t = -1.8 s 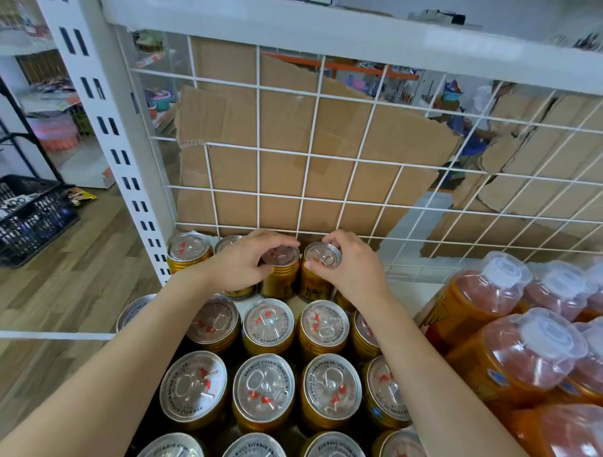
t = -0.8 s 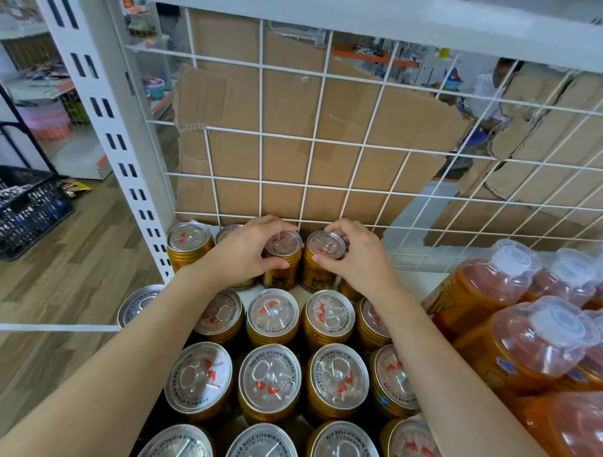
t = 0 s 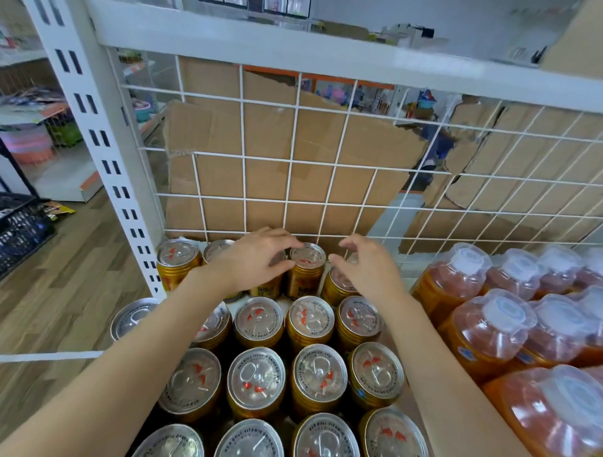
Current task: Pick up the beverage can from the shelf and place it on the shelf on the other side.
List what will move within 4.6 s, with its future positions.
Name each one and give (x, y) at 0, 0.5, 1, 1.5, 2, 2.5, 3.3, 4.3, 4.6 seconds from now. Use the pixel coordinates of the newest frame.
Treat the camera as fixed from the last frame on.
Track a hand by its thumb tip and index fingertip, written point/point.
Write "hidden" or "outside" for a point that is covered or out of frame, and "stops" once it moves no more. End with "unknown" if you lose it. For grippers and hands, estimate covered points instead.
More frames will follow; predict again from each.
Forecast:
gold beverage can: (338, 285) (343, 270) (341, 268) (343, 269) (342, 270) (344, 263) stops
gold beverage can: (137, 323) (137, 323) (137, 323) (137, 323) (137, 323) (137, 323) (148, 320) (168, 307) (170, 306)
gold beverage can: (212, 326) (212, 326) (212, 326) (212, 326) (212, 326) (212, 326) (176, 334) (200, 310) (205, 309)
left hand: (294, 261)/(306, 241) (309, 260)/(321, 248) (304, 260)/(320, 248) (304, 261)/(321, 249) (304, 263)/(321, 252) (174, 306)/(189, 283) (162, 319)/(162, 280) (183, 305)/(168, 267) (180, 312)/(170, 266)
right hand: (326, 253)/(338, 238) (333, 269)/(346, 240) (332, 264)/(351, 238) (338, 265)/(346, 239) (341, 261)/(346, 234) (282, 302)/(280, 262) (203, 332)/(174, 287) (198, 307)/(219, 259) (204, 306)/(226, 257)

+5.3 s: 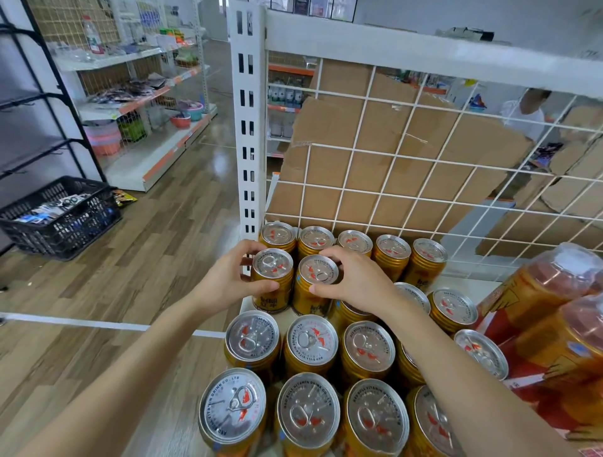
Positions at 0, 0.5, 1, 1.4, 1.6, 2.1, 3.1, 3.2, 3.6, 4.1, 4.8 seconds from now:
gold beverage can: (349, 314) (349, 314) (349, 314) (349, 314) (353, 301) (367, 296) (358, 289) (358, 288) (359, 289) (360, 288) (358, 281)
gold beverage can: (411, 300) (411, 300) (411, 300) (411, 300) (409, 307) (416, 298) (401, 291) stops
gold beverage can: (451, 312) (451, 312) (451, 312) (451, 312) (451, 312) (451, 312) (451, 312) (451, 312) (451, 312) (451, 312) (468, 309)
left hand: (276, 284)/(270, 252) (280, 280)/(271, 251) (280, 277)/(270, 239) (372, 291)/(373, 261) (374, 313)/(374, 276) (383, 297)/(388, 262) (372, 297)/(376, 261) (370, 296)/(376, 257) (367, 292)/(378, 257) (367, 292)/(377, 259) (416, 275)/(411, 247)
right hand: (305, 285)/(315, 250) (302, 280)/(320, 253) (322, 258)/(330, 236) (404, 287)/(399, 260) (401, 311)/(394, 272) (406, 293)/(405, 253) (390, 287)/(394, 253) (389, 286)/(395, 257) (389, 284)/(397, 256) (387, 283)/(398, 255) (448, 303)/(458, 273)

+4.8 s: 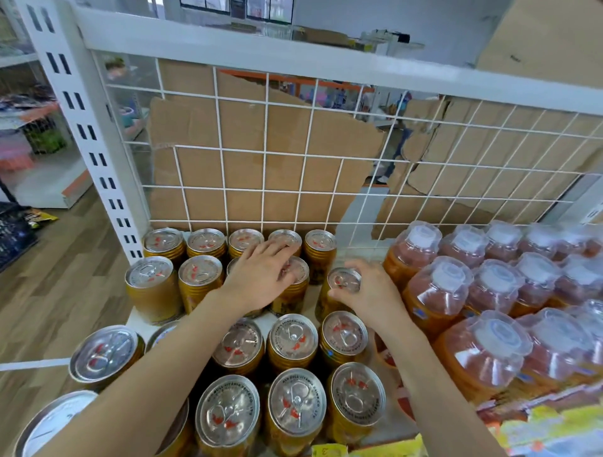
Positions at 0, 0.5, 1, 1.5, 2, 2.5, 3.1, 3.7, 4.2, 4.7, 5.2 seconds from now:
gold beverage can: (339, 291) (326, 284) (326, 281) stops
gold beverage can: (107, 359) (107, 359) (107, 359) (107, 359) (107, 359) (107, 359) (107, 359) (111, 358) (124, 334) (125, 340) (132, 335)
gold beverage can: (164, 337) (164, 337) (164, 337) (164, 337) (164, 337) (164, 337) (164, 337) (168, 353) (179, 332) (186, 329) (188, 330)
left hand: (300, 266)/(300, 239) (296, 266)/(299, 240) (296, 268)/(299, 240) (298, 268)/(298, 241) (300, 292)/(300, 242) (276, 272)/(269, 233) (109, 364)/(119, 312) (131, 362)/(134, 315) (147, 327)/(149, 276) (132, 340)/(147, 287) (141, 334)/(157, 279)
right hand: (328, 288)/(341, 259) (319, 288)/(335, 256) (324, 283)/(333, 251) (327, 283)/(332, 251) (328, 281)/(331, 249) (321, 272)/(329, 235) (246, 350)/(244, 291) (142, 366)/(145, 299) (162, 329)/(169, 269) (172, 323)/(181, 267) (172, 325)/(190, 268)

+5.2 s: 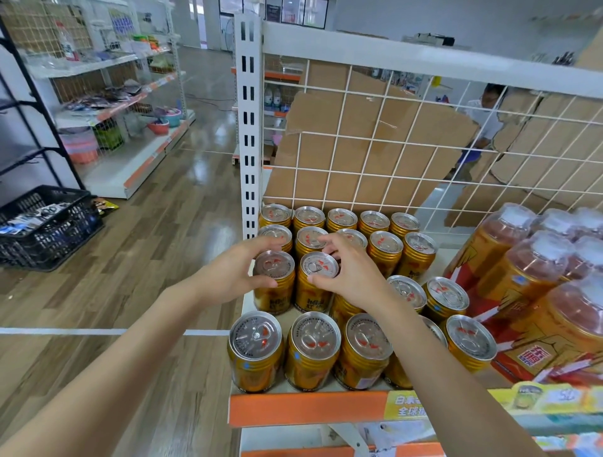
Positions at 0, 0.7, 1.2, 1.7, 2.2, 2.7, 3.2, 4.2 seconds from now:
gold beverage can: (347, 308) (347, 308) (347, 308) (347, 308) (347, 308) (347, 308) (351, 292) (353, 284)
gold beverage can: (405, 295) (405, 295) (405, 295) (405, 295) (405, 295) (405, 295) (403, 294) (401, 283)
left hand: (278, 282)/(287, 239) (280, 298)/(263, 241) (279, 291)/(265, 245) (278, 291)/(269, 249) (276, 290)/(271, 250) (336, 275)/(339, 246) (356, 294)/(377, 263) (374, 287)/(379, 249)
right hand: (306, 274)/(315, 232) (307, 274)/(315, 235) (305, 275)/(314, 238) (307, 276)/(313, 241) (307, 276)/(313, 242) (378, 264)/(377, 236) (397, 298)/(389, 259) (394, 284)/(394, 244)

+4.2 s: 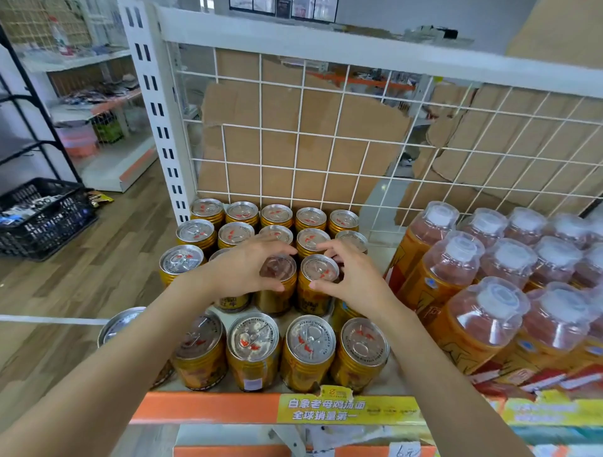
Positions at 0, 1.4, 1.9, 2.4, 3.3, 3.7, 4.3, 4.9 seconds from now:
gold beverage can: (345, 314) (345, 314) (345, 314) (361, 298) (356, 285) stops
left hand: (286, 285)/(299, 247) (285, 287)/(297, 251) (284, 287)/(298, 248) (320, 281)/(329, 252) (319, 281)/(326, 256) (317, 279)/(327, 253) (304, 264)/(314, 237) (133, 416)/(141, 358)
right hand: (306, 283)/(313, 241) (307, 281)/(312, 244) (311, 274)/(315, 241) (350, 302)/(361, 267) (344, 275)/(365, 249) (347, 277)/(366, 249) (362, 283)/(370, 246) (344, 393)/(338, 339)

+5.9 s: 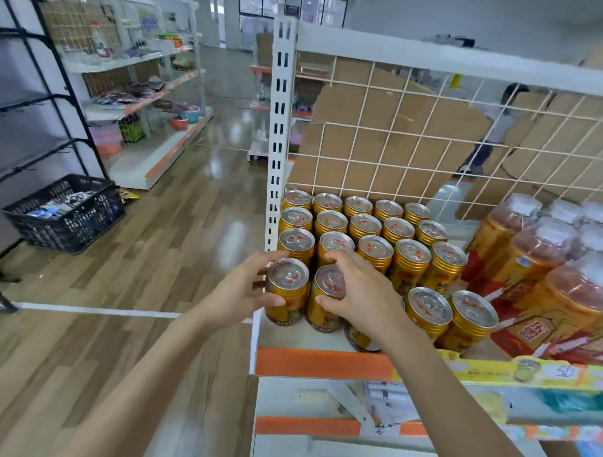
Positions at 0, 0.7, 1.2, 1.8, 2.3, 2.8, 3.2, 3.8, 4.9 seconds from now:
gold beverage can: (285, 290) (293, 287) (295, 286) (297, 278) stops
gold beverage can: (327, 297) (335, 291) (338, 289) stops
gold beverage can: (361, 335) (361, 335) (361, 335) (361, 335) (372, 319) (375, 304) (372, 295) stops
gold beverage can: (426, 313) (426, 313) (426, 313) (426, 313) (423, 320) (424, 300) (428, 297) stops
left hand: (284, 301)/(291, 256) (290, 303)/(283, 269) (295, 307)/(287, 273) (289, 281)/(280, 252) (387, 329)/(402, 275) (390, 312)/(402, 267) (393, 306)/(399, 261) (397, 297)/(411, 258) (395, 299)/(402, 264)
right hand: (315, 291)/(323, 247) (324, 289)/(337, 251) (330, 282)/(340, 249) (357, 271)/(365, 243) (410, 325)/(410, 273) (412, 299)/(414, 251) (417, 291)/(419, 258) (418, 289)/(423, 261) (418, 288)/(428, 261)

